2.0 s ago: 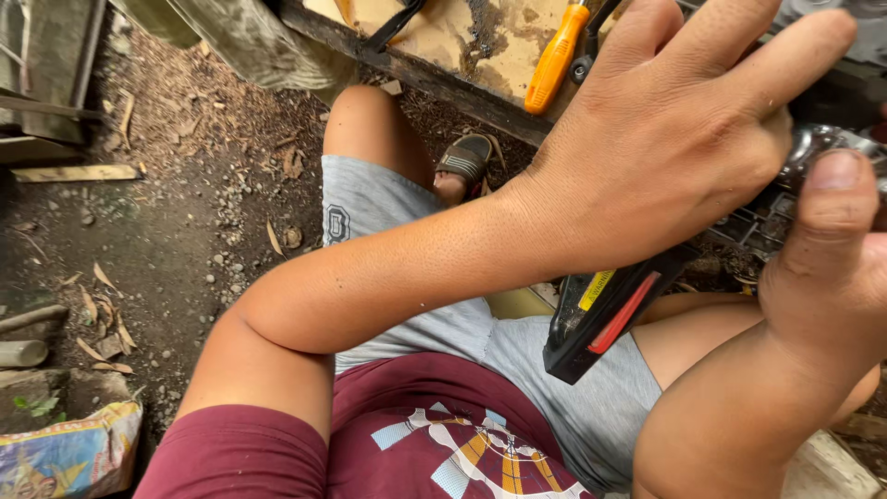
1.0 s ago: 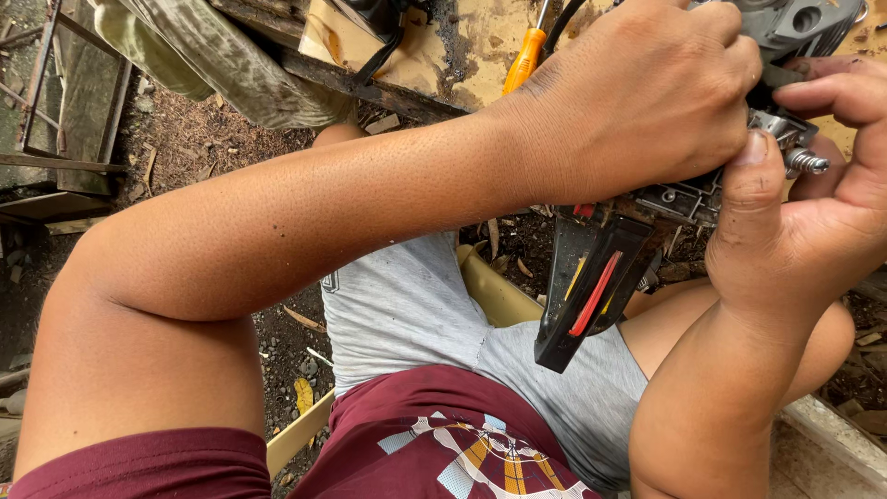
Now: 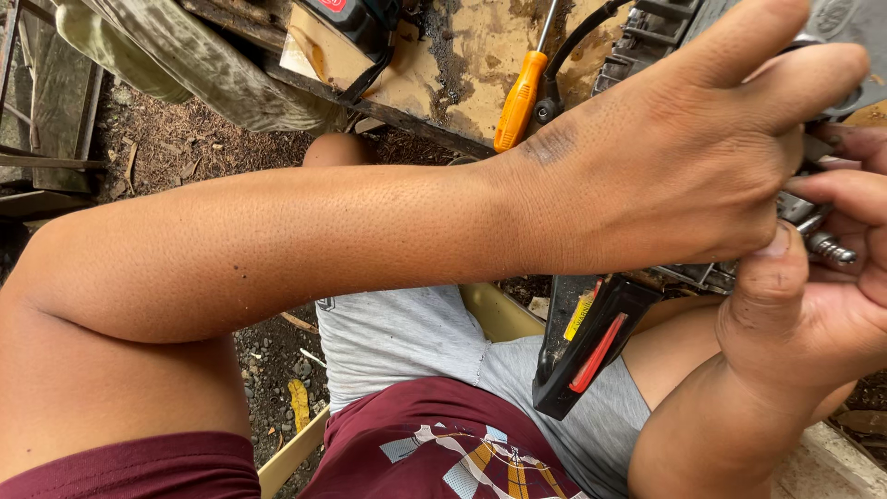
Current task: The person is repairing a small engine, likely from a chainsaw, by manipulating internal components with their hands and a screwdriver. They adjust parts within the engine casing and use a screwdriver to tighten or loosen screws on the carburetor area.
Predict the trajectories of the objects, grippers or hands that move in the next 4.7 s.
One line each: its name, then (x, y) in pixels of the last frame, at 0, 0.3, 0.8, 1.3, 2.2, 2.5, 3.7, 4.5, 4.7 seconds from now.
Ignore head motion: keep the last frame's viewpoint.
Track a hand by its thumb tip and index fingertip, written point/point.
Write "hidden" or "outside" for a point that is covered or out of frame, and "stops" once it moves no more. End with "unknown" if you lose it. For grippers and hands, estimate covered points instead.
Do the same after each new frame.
chainsaw engine with black handle: (721, 180) (729, 171) (737, 169) (724, 167) (736, 186) (728, 189) (677, 217) (708, 243) (682, 241)
silver carburetor: (801, 219) (782, 216) (784, 217) (780, 223) (797, 243) (787, 251) (745, 257) (765, 264) (733, 257)
left hand: (704, 197)/(684, 170) (687, 200)/(669, 157) (698, 194)/(664, 172) (687, 189)/(658, 156) (726, 176)/(717, 144) (708, 197)/(715, 161) (663, 163)/(682, 128) unknown
right hand: (762, 243)/(792, 189) (737, 244)/(780, 199) (729, 247)/(778, 192) (721, 250)/(771, 203) (754, 260)/(793, 212) (747, 263)/(784, 221) (776, 286)/(757, 262) (780, 285)/(765, 279) (768, 267)/(752, 261)

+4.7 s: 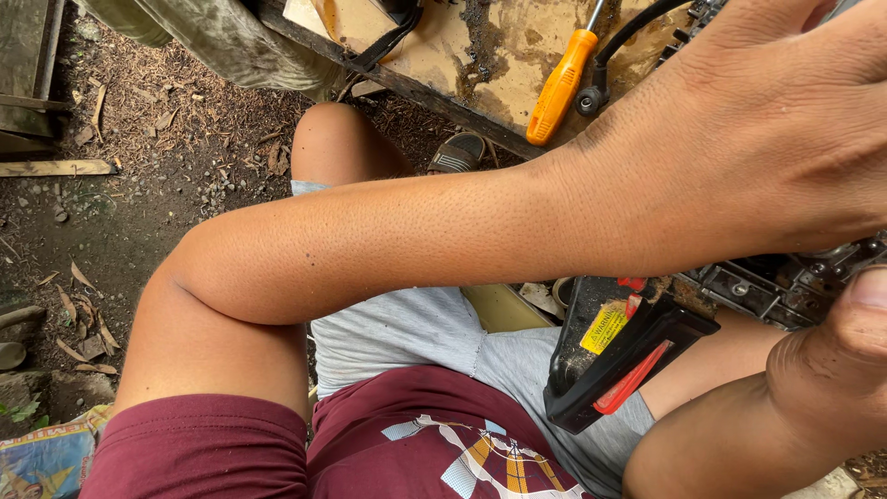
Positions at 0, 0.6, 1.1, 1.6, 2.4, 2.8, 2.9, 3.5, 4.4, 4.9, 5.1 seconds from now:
chainsaw engine with black handle: (783, 236) (741, 163) (746, 177) (768, 133) (762, 137) (772, 123) (773, 125) (787, 119) (763, 111) (744, 115) (742, 120)
silver carburetor: (852, 259) (815, 240) (824, 233) (735, 210) (754, 214) (726, 199) (723, 198) (726, 199) (711, 201) (690, 217) (692, 221)
left hand: (884, 156)/outside (596, 100)/(630, 67) (715, 159)/(729, 29) (719, 106)/(695, 76) (677, 106)/(665, 68) (726, 112)/(692, 77) (725, 112)/(689, 76) (733, 117)/(694, 80) (642, 185)/(691, 129) (613, 205)/(633, 163) (614, 194)/(649, 134)
right hand: (878, 269)/(846, 260) (842, 263)/(846, 259) (828, 258)/(851, 261) (829, 191)/(870, 168) (843, 202)/(874, 188) (783, 161)/(835, 103) (780, 159)/(837, 100) (790, 161)/(841, 127) (795, 165)/(839, 155) (776, 203)/(813, 222) (767, 215)/(822, 219)

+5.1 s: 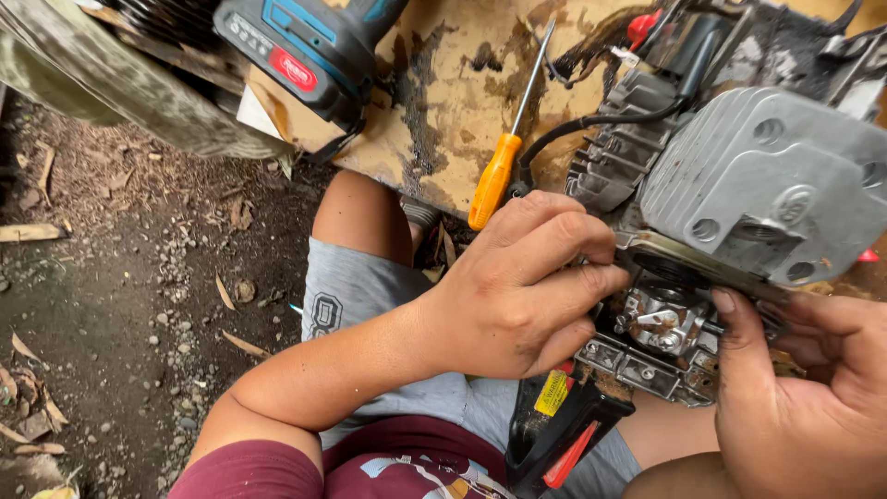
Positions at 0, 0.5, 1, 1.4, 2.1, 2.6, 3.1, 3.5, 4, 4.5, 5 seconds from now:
chainsaw engine with black handle: (707, 243) (699, 247) (698, 239) (696, 239) (626, 264) (723, 233) (715, 228) (713, 227) (705, 247) (730, 304) (749, 306)
silver carburetor: (663, 323) (699, 310) (734, 312) (735, 314) (721, 297) (747, 325) (747, 321) (693, 326) (703, 300) (758, 287) (725, 289)
left hand: (589, 317)/(621, 272) (601, 330)/(586, 288) (598, 336)/(583, 298) (590, 341)/(585, 283) (540, 210)/(569, 165) (583, 248)/(595, 219) (577, 285)/(598, 262) (578, 338)/(614, 314) (625, 313)/(647, 282) (690, 316)/(715, 312) (744, 321)/(688, 285)
right hand: (731, 315)/(780, 325) (761, 298)/(791, 282) (801, 297)/(823, 289) (801, 290)/(818, 283) (807, 373)/(865, 349) (767, 355)/(802, 333) (741, 356)/(807, 353) (720, 355)/(771, 359) (728, 336)/(772, 307) (807, 331)/(822, 288) (804, 334)/(808, 310)

